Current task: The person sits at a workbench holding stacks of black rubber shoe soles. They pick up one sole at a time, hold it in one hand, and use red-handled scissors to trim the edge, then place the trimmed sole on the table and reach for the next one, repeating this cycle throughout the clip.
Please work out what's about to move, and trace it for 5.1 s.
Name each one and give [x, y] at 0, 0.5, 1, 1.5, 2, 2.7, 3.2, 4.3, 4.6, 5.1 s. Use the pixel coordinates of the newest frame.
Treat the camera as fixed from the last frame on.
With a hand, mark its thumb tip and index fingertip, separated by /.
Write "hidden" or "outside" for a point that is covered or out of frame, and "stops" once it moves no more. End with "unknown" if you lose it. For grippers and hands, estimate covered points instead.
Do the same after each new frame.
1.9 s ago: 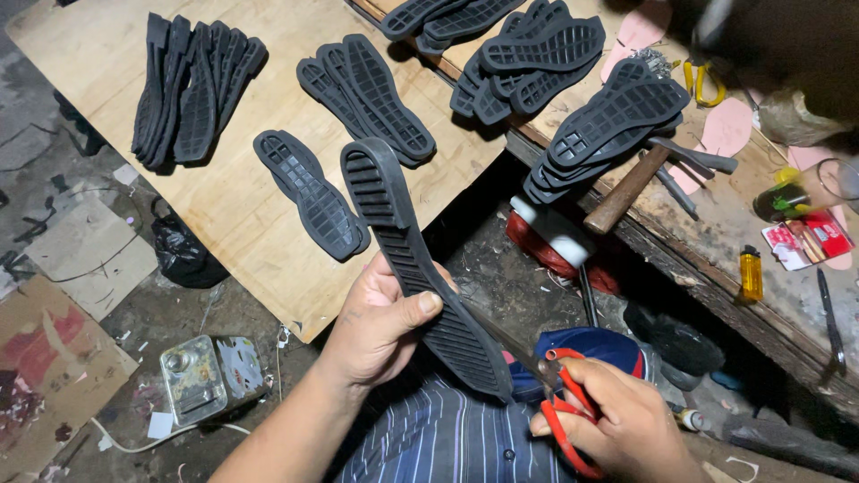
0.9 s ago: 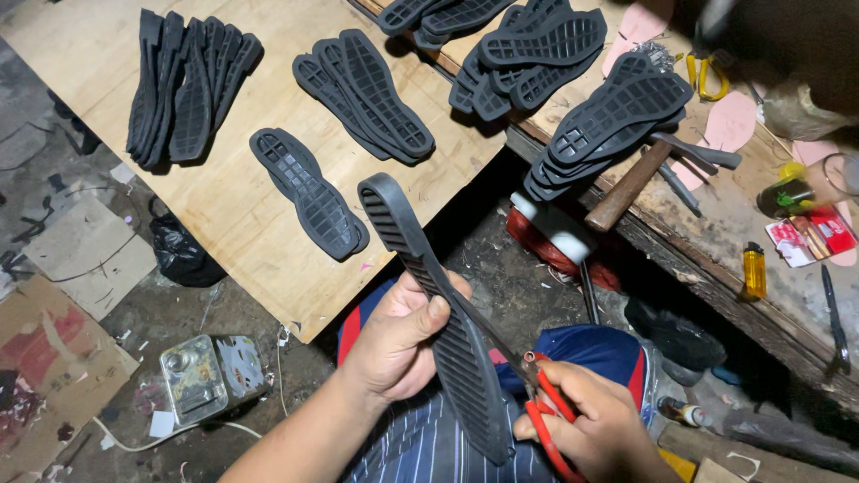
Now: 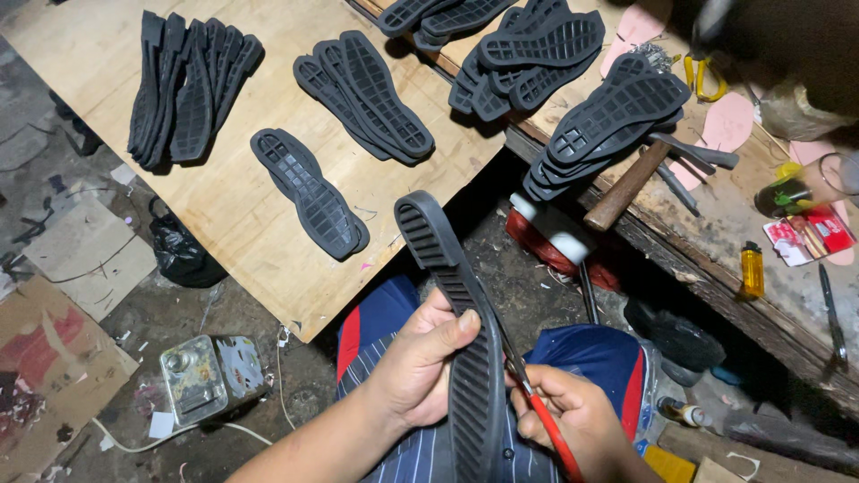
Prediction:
black rubber shoe sole: [467, 322] [469, 322] [507, 375] [493, 343] [438, 276] [444, 288] [446, 288] [445, 294] stops
red-handled scissors: [522, 380] [524, 379] [599, 340] [584, 363] [557, 347] [559, 353] [562, 352] [553, 349] stops
left hand: [469, 315]/[483, 297] [471, 312]/[482, 296] [494, 348]/[504, 330] [479, 322]/[513, 312] [456, 308]/[487, 278] [457, 314]/[488, 281] [464, 319]/[492, 284] [474, 329]/[497, 309] [474, 332]/[494, 295] [475, 332]/[494, 290]
right hand: [517, 424]/[502, 382] [521, 416]/[510, 384] [594, 395]/[548, 340] [536, 404]/[542, 342] [540, 393]/[575, 343] [539, 397]/[574, 358] [543, 393]/[580, 346] [532, 393]/[567, 348] [530, 390]/[566, 345] [527, 393]/[561, 343]

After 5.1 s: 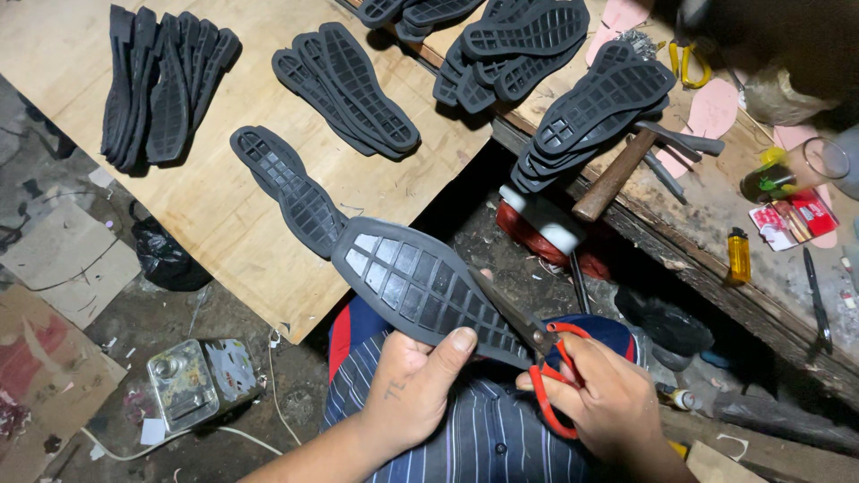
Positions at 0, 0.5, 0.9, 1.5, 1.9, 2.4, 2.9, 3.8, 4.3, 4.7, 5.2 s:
black rubber shoe sole: [429, 294] [434, 297] [442, 301] [449, 308] [449, 307] [404, 330] [418, 335] [453, 298] [363, 257] stops
red-handled scissors: [544, 345] [544, 347] [548, 345] [543, 343] [544, 347] [544, 354] [533, 360] [573, 341] [550, 355] stops
left hand: [467, 332]/[484, 288] [472, 340]/[491, 303] [480, 348]/[499, 322] [436, 309]/[467, 304] [434, 306]/[475, 301] [363, 233]/[409, 237] [385, 235]/[427, 238] [450, 321]/[466, 288] [369, 273]/[383, 244] [373, 273]/[385, 246] [379, 276]/[387, 248]
right hand: [521, 389]/[554, 338] [523, 392]/[554, 342] [527, 391]/[555, 339] [524, 389]/[552, 336] [523, 397]/[548, 342] [533, 414]/[542, 352] [524, 420]/[531, 357] [531, 392]/[547, 315] [535, 409]/[558, 341] [537, 419]/[553, 360] [529, 407]/[552, 351]

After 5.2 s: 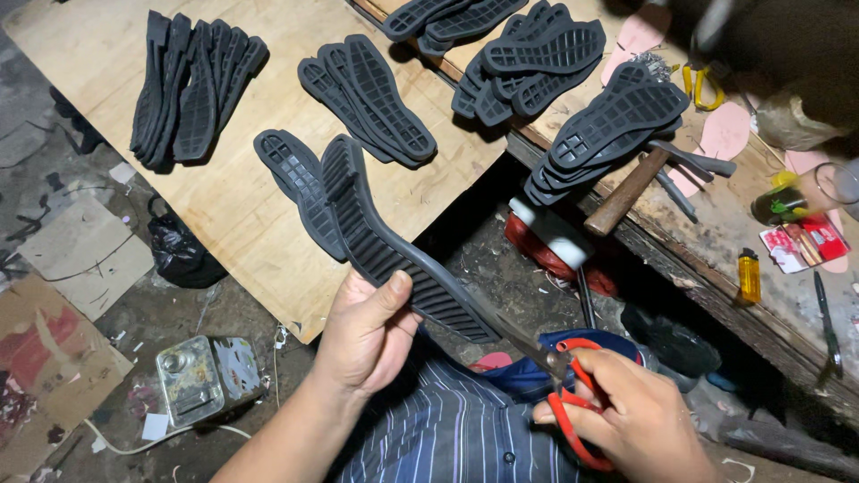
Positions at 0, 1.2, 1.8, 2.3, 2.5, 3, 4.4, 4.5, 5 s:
black rubber shoe sole: [388, 255] [403, 263] [407, 262] [418, 266] [419, 267] [439, 288] [361, 256] [361, 255] [370, 264]
red-handled scissors: [557, 364] [555, 365] [554, 362] [550, 363] [552, 368] [583, 347] [557, 359] stops
left hand: [401, 276]/[408, 250] [425, 299]/[422, 263] [439, 309]/[442, 282] [447, 319]/[452, 293] [444, 325]/[452, 296] [444, 312]/[458, 274] [426, 304]/[438, 283] [425, 305]/[437, 282] [430, 314]/[439, 292]
right hand: [539, 413]/[562, 359] [531, 410]/[560, 361] [533, 410]/[559, 359] [533, 414]/[556, 361] [542, 423]/[559, 368] [546, 395]/[554, 343] [543, 406]/[574, 353] [551, 406]/[579, 352] [546, 410]/[574, 359]

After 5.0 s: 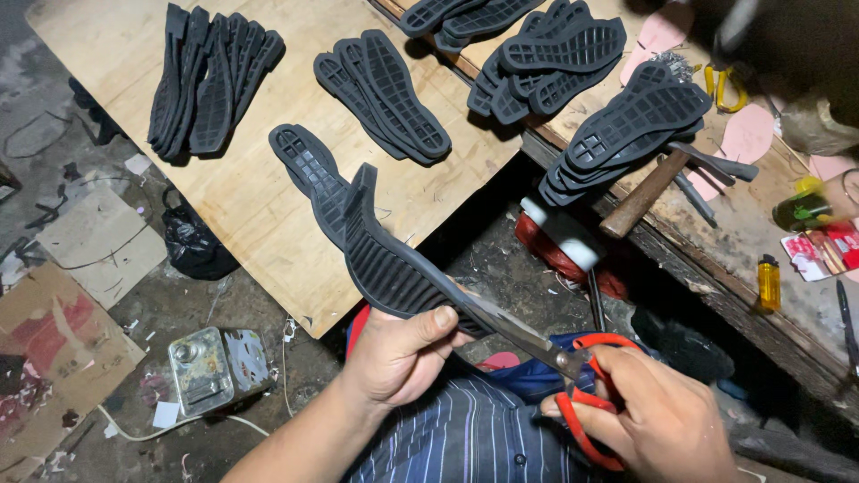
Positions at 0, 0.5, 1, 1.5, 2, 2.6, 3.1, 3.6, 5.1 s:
black rubber shoe sole: [388, 264] [402, 272] [513, 319] [484, 348] [469, 321] [468, 322] [475, 335] [466, 306] [473, 321]
red-handled scissors: [568, 364] [579, 356] [652, 310] [589, 340] [584, 366] [581, 367] [577, 367] [576, 354] [566, 365]
left hand: [447, 316]/[456, 294] [452, 335]/[455, 317] [536, 407]/[561, 401] [489, 343]/[496, 326] [457, 318]/[463, 299] [458, 318]/[463, 299] [464, 332]/[468, 315] [425, 281]/[431, 256] [440, 306]/[446, 280]
right hand: [561, 416]/[591, 365] [562, 406]/[571, 357] [584, 357]/[611, 313] [570, 405]/[587, 339] [574, 428]/[599, 360] [575, 428]/[593, 371] [577, 427]/[598, 374] [557, 407]/[579, 343] [546, 411]/[571, 356]

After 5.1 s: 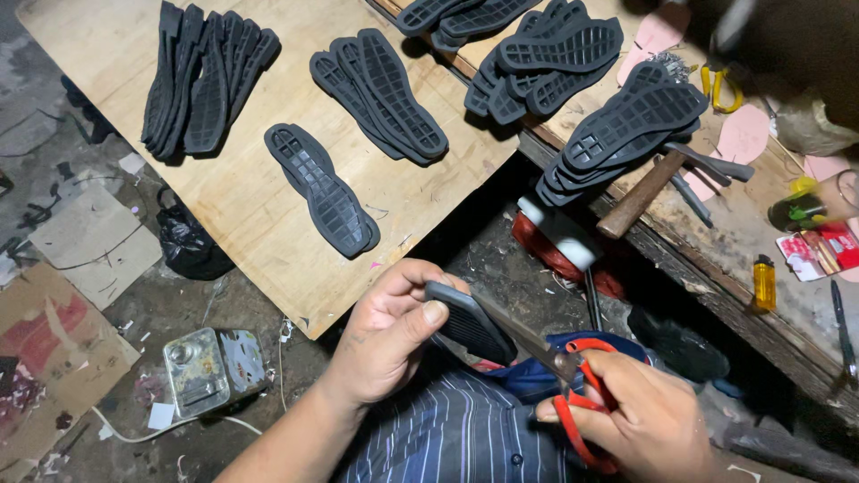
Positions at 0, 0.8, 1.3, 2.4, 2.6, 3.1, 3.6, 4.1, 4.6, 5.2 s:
black rubber shoe sole: [470, 325] [455, 337] [437, 331] [434, 330] [430, 323] [476, 325] [472, 318] [462, 332] [467, 333] [474, 339]
red-handled scissors: [564, 368] [589, 379] [598, 382] [604, 380] [608, 379] [563, 371] [569, 374] [553, 378] [553, 368] [567, 377]
left hand: [437, 310]/[443, 283] [459, 348]/[455, 294] [454, 345]/[463, 293] [455, 341]/[464, 292] [451, 335]/[456, 281] [404, 246]/[398, 212] [439, 305]/[445, 262] [446, 321]/[440, 289] [456, 330]/[453, 300] [471, 342]/[468, 318]
right hand: [544, 414]/[568, 359] [584, 440]/[600, 378] [598, 434]/[614, 377] [613, 430]/[627, 369] [609, 430]/[628, 374] [554, 427]/[521, 371] [545, 431]/[538, 365] [535, 440]/[558, 365] [546, 413]/[575, 358] [542, 410]/[552, 367]

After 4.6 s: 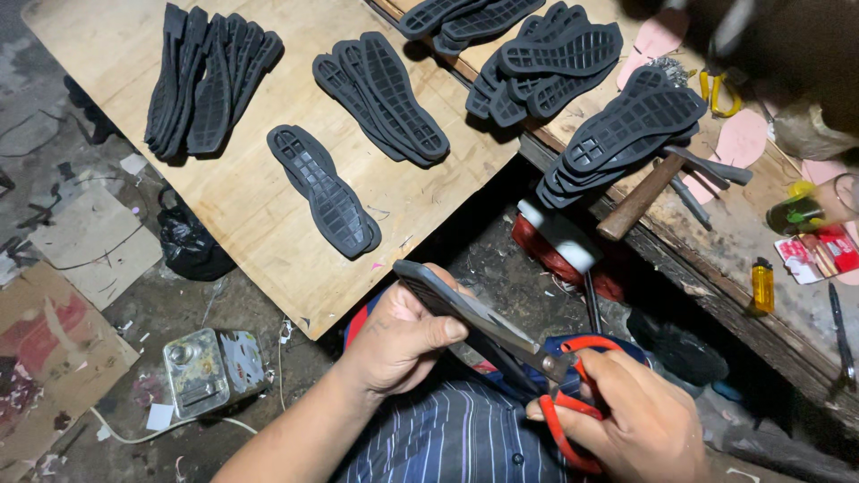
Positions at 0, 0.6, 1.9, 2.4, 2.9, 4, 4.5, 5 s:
black rubber shoe sole: [470, 331] [477, 338] [303, 392] [337, 328] [360, 318] [390, 330] [395, 333] [399, 339]
red-handled scissors: [554, 368] [568, 377] [496, 380] [502, 361] [512, 355] [526, 360] stops
left hand: [459, 329]/[456, 300] [474, 341]/[471, 317] [246, 438]/[313, 303] [285, 357]/[342, 255] [306, 337]/[365, 252] [337, 341]/[400, 266] [348, 340]/[410, 269] [357, 348]/[419, 275]
right hand: [547, 412]/[576, 358] [543, 410]/[553, 367] [497, 436]/[504, 364] [494, 406]/[516, 354] [507, 399]/[526, 350] [518, 408]/[537, 355] stops

